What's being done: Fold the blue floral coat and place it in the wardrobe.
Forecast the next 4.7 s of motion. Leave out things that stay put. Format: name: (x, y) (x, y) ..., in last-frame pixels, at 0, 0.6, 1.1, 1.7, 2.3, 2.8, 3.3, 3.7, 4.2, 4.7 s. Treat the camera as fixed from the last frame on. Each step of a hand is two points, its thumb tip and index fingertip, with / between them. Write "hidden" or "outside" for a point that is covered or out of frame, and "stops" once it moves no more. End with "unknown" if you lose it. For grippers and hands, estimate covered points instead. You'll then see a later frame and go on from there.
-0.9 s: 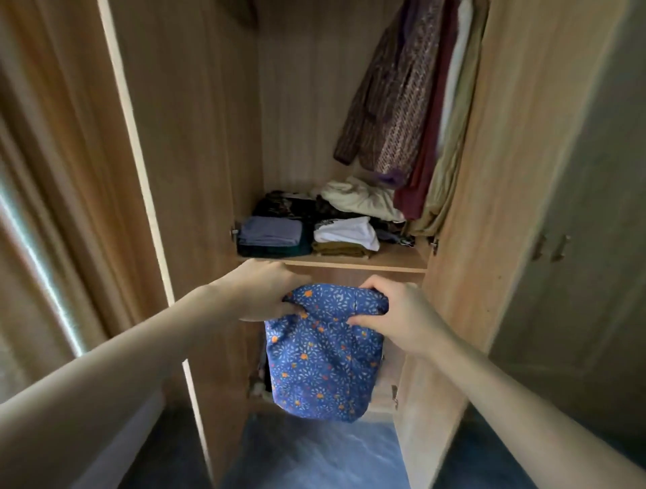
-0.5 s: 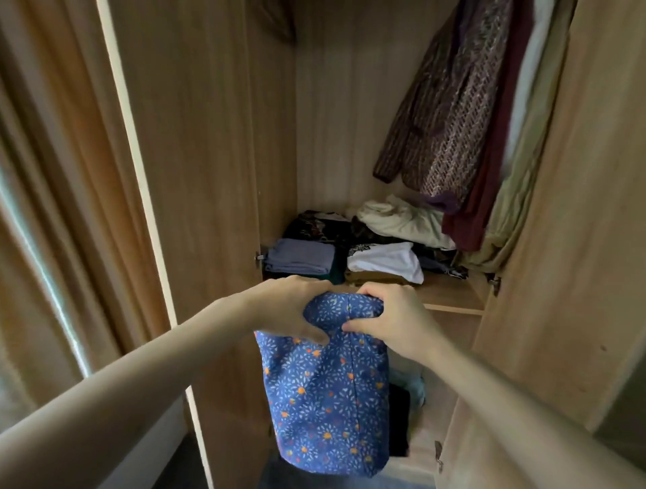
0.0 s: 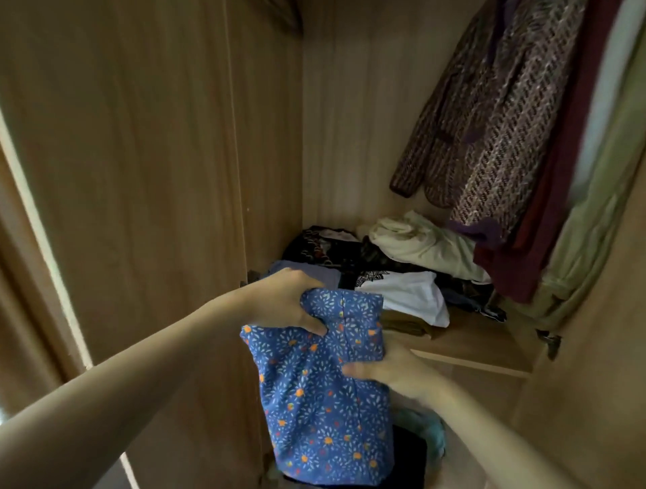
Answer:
folded blue floral coat: (323, 385) (305, 272) (316, 255) (307, 281) (306, 284) (307, 282) (308, 277) (303, 274) stops
left hand: (328, 331)/(333, 309) (295, 235)/(295, 230) (299, 229)/(296, 228) (279, 273)/(281, 255) (301, 272)/(302, 260) (301, 271)/(300, 260) (300, 265)/(299, 257) (311, 281)/(314, 269) (332, 331)/(334, 310) (309, 385)/(313, 346)
right hand: (336, 371)/(338, 339) (331, 274)/(329, 265) (343, 238)/(342, 239) (322, 259)/(329, 255) (306, 277)/(316, 269) (310, 276)/(318, 262) (319, 273)/(328, 257) (332, 284)/(343, 266) (356, 321)/(368, 296) (342, 371)/(359, 338)

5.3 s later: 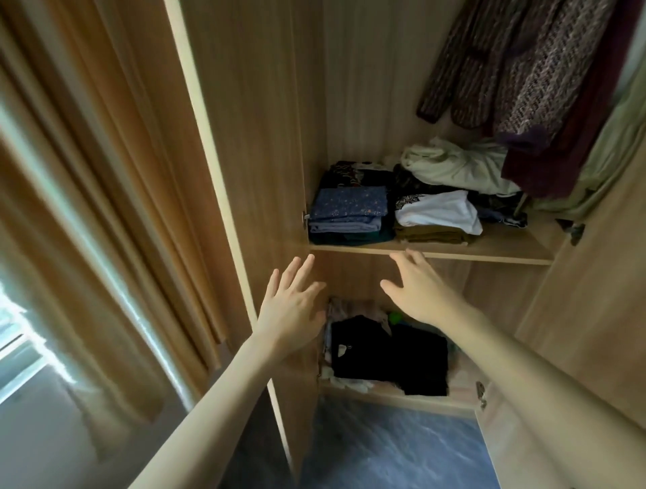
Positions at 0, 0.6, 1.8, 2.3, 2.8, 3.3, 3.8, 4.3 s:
wooden wardrobe door: (264, 212) (275, 189) (345, 166) (358, 160) (356, 164) (360, 154) stops
wooden wardrobe door: (596, 323) (596, 323) (596, 323) outside (547, 168) (540, 150) (537, 151) (523, 158)
left hand: (323, 307)/(326, 282) (266, 261)/(269, 211) (431, 233)/(440, 195) (445, 215)/(450, 183) (440, 210)/(441, 174) (426, 225)/(429, 178) (425, 220)/(422, 180) (422, 217)/(421, 179)
right hand: (381, 278)/(392, 252) (355, 280)/(367, 254) outside outside (524, 255)/(518, 213) (461, 242)/(467, 197) (442, 225)/(452, 191) (435, 219)/(450, 186)

